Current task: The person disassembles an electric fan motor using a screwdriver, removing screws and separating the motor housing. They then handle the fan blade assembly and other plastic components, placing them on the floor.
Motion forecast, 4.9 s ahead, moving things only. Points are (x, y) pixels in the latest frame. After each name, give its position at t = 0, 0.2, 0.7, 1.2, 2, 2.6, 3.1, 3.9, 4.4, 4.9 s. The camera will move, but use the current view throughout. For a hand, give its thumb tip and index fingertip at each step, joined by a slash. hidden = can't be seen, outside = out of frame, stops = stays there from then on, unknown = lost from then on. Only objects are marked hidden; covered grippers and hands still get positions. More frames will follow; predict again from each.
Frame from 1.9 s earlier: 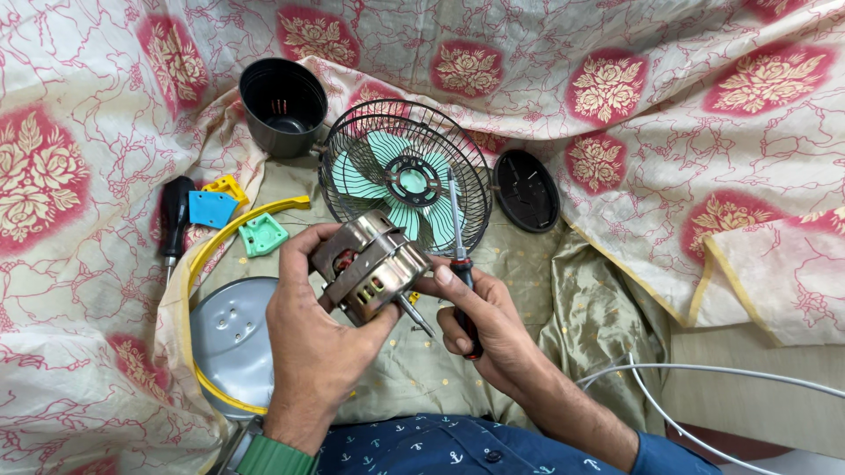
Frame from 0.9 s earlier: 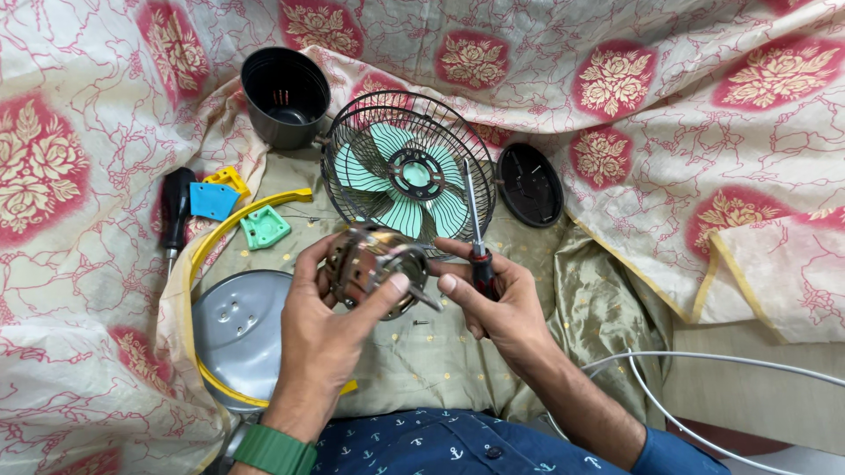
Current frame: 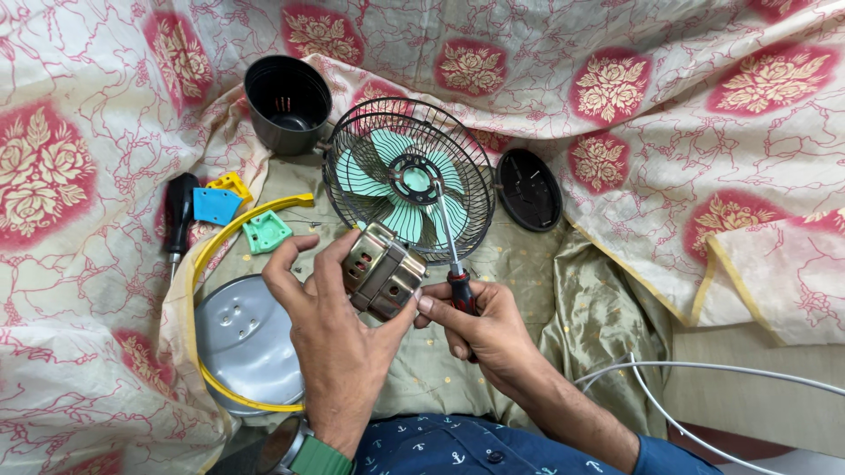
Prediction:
metal fan motor: (382, 273) (390, 264) (390, 269) (377, 267) (359, 287) (356, 301) (391, 300) (463, 285) (489, 284) (495, 274)
red and black screwdriver: (457, 273) (451, 286) (467, 279) (470, 277) (511, 256) (499, 258) (499, 259) (499, 259) hidden hidden
black cup-shaped motor housing: (288, 104) (288, 104) (288, 104) (288, 104) (288, 104) (288, 104) (288, 104) (288, 104) (287, 102) (258, 115)
left hand: (412, 295)/(347, 233) (423, 298)/(384, 253) (421, 296)/(345, 220) (406, 289)/(355, 240) (347, 271)/(352, 288) (346, 280)/(345, 300) (415, 302)/(360, 283) (457, 275)/(410, 208) (292, 121)/(249, 134) (252, 132)/(250, 115)
right hand: (425, 304)/(419, 301) (424, 313)/(417, 315) (433, 312)/(426, 312) (436, 309)/(429, 313) (516, 265)/(490, 263) (500, 281)/(515, 260) (444, 282)/(409, 278) (501, 289)/(445, 245) (542, 275)/(469, 238) (549, 259)/(475, 228)

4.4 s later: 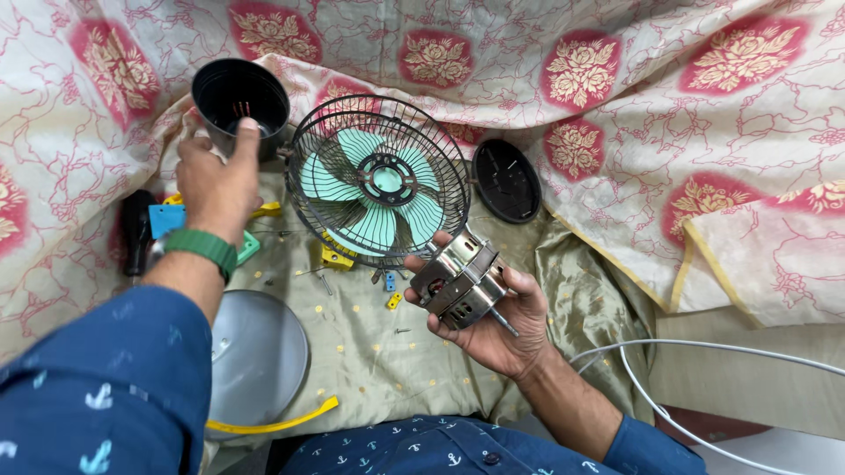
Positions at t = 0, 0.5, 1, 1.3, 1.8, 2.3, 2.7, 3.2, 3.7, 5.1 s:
metal fan motor: (459, 280) (466, 270) (455, 263) (447, 278) (443, 285) (445, 284) (438, 286) (435, 290) (428, 285) (432, 279)
black cup-shaped motor housing: (242, 106) (212, 121) (309, 226) (336, 263) (345, 274) (377, 288) (381, 299) (379, 298) (376, 293) (376, 288)
left hand: (249, 126)/(207, 142) (209, 139)/(206, 122) (301, 247)/(309, 207) (337, 265)/(301, 243) (320, 247)/(301, 248) (359, 262)/(349, 249) (334, 261)/(382, 263) (334, 263)/(388, 266) (328, 260)/(389, 263) (322, 245)/(376, 260)
right hand: (511, 267)/(438, 234) (517, 250)/(443, 223) (516, 248)/(434, 220) (501, 282)/(423, 230) (461, 294)/(445, 242) (445, 288)/(447, 248) (418, 315)/(434, 251) (414, 335)/(441, 239) (413, 332)/(437, 233) (425, 317)/(447, 225)

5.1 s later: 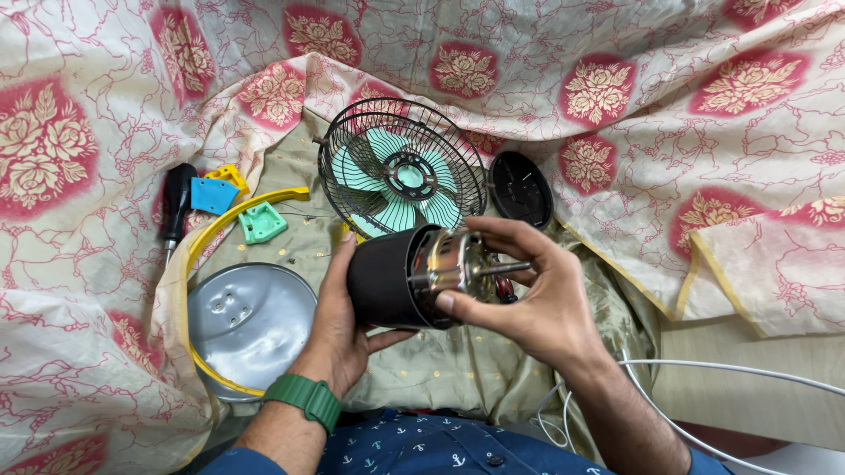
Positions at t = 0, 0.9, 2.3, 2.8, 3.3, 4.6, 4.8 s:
metal fan motor: (453, 268) (501, 270) (532, 305) (548, 326) (551, 341) (494, 330) (481, 335)
black cup-shaped motor housing: (395, 277) (233, 111) (273, 137) stops
wire fan cage with mint blades: (404, 175) (404, 175) (399, 181) (481, 170) (497, 181) (378, 172) (378, 172)
round black cover: (520, 190) (520, 190) (520, 190) hidden hidden (544, 201) (543, 203)
left hand: (347, 232)/(393, 253) (154, 99)/(189, 133) (331, 190)/(319, 203) (413, 188)/(416, 195) (442, 195)/(443, 203) (508, 211)/(511, 209) (503, 214)/(506, 215)
right hand: (445, 302)/(469, 219) (534, 255)/(531, 237) (566, 291)/(567, 283) (586, 315)/(588, 308) (591, 331)/(598, 321) (505, 339)/(529, 292) (508, 344)/(522, 299)

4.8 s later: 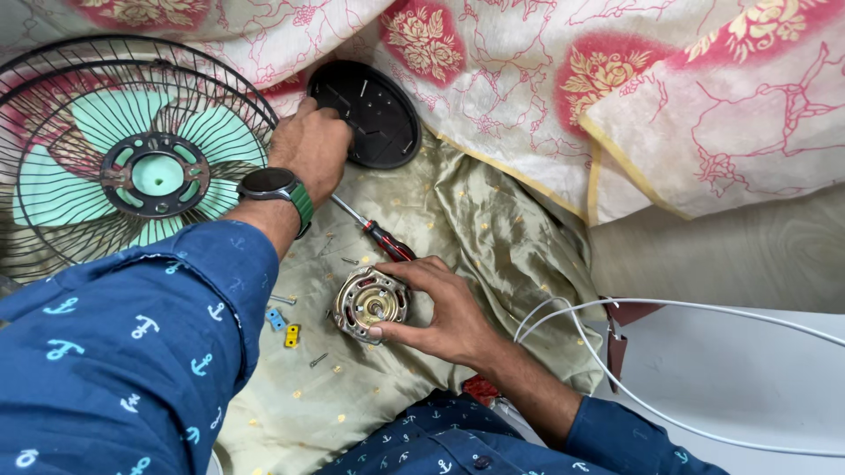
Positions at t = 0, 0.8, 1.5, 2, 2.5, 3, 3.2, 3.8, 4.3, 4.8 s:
round black cover: (366, 115) (365, 135) (370, 155) (347, 163) (349, 154) (380, 143) (383, 134) (323, 168) (382, 120) (382, 120)
left hand: (329, 148)/(337, 145) (342, 181)/(354, 169) (274, 221)/(274, 193) (244, 272)/(240, 248) (233, 281)/(233, 257) (256, 260)/(254, 236) (267, 251)/(266, 227) (299, 227)/(297, 195) (327, 208)/(340, 176) (354, 218)/(354, 179)
right hand: (374, 337)/(378, 266) (425, 161)/(400, 179) (405, 194)/(412, 167) (410, 200)/(399, 162) (418, 193)/(409, 149) (416, 171)/(414, 162) (419, 171)/(420, 151) (428, 192)/(387, 154) (423, 156)/(428, 140) (426, 153)/(420, 145)

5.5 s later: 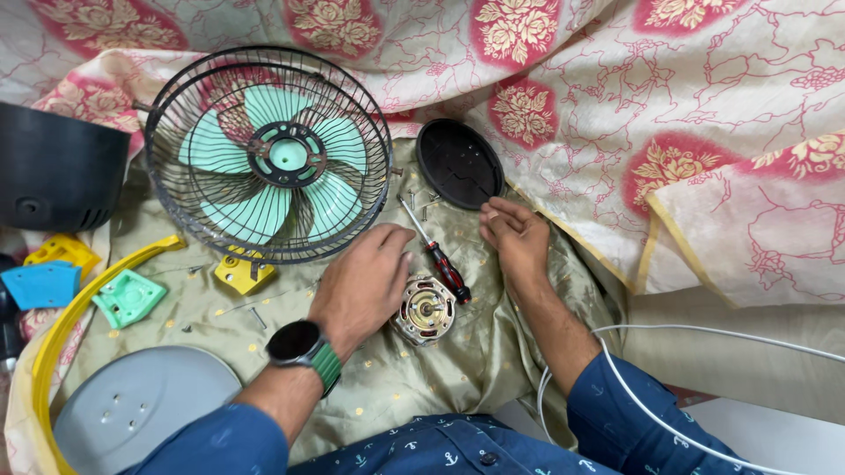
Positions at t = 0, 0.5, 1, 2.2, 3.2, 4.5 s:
metal fan motor: (424, 310) (415, 306) (419, 305) (386, 330) stops
yellow plastic block: (244, 272) (244, 272) (244, 272) (235, 267) (199, 295) (153, 325)
left hand: (405, 259)/(406, 239) (443, 370)/(392, 284) (424, 341)/(398, 272) (274, 267)/(196, 235) (243, 297)/(191, 262) (189, 399)/(146, 369)
right hand: (491, 216)/(493, 202) (435, 260)/(428, 253) (439, 272)/(434, 268) (439, 264)/(447, 242) (453, 251)/(448, 238) (456, 255)/(447, 241)

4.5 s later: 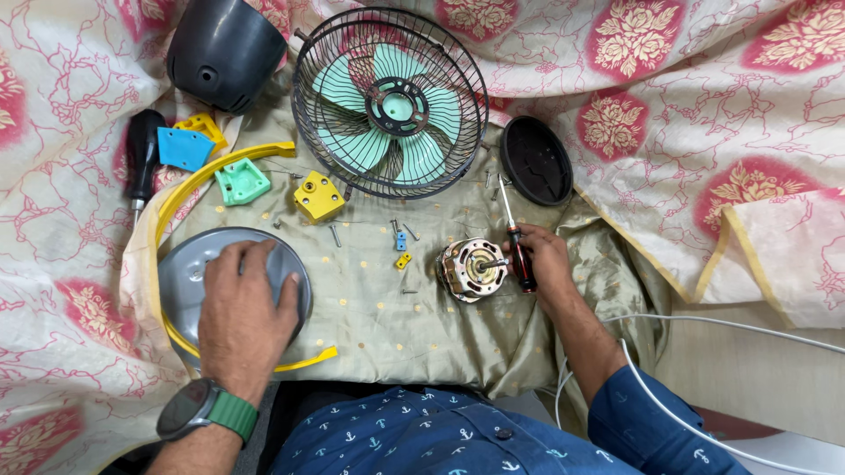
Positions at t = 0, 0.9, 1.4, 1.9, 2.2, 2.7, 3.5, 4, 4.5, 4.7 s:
yellow plastic block: (318, 197) (318, 197) (318, 197) (318, 197) (318, 197) (318, 197) (318, 197) (318, 197) (349, 186) (339, 185)
round grey-white base plate: (234, 298) (246, 296) (249, 295) (270, 279) (296, 263) (332, 250) (342, 242) (309, 257) (366, 288) (373, 291)
left hand: (296, 279)/(270, 244) (218, 263)/(190, 226) (200, 275)/(189, 248) (221, 221)/(231, 206) (244, 220)/(243, 205) (254, 206)/(229, 187) (293, 221)/(289, 201) (292, 314)/(329, 265) (354, 213)/(336, 166) (345, 203)/(329, 161)
right hand: (523, 239)/(515, 226) (467, 203)/(468, 185) (383, 251)/(380, 234) (376, 289)/(382, 265) (367, 274)/(372, 257) (397, 247)/(395, 237) (397, 262)/(396, 246) (394, 238)/(373, 235) (430, 273)/(416, 257) (433, 275)/(419, 259)

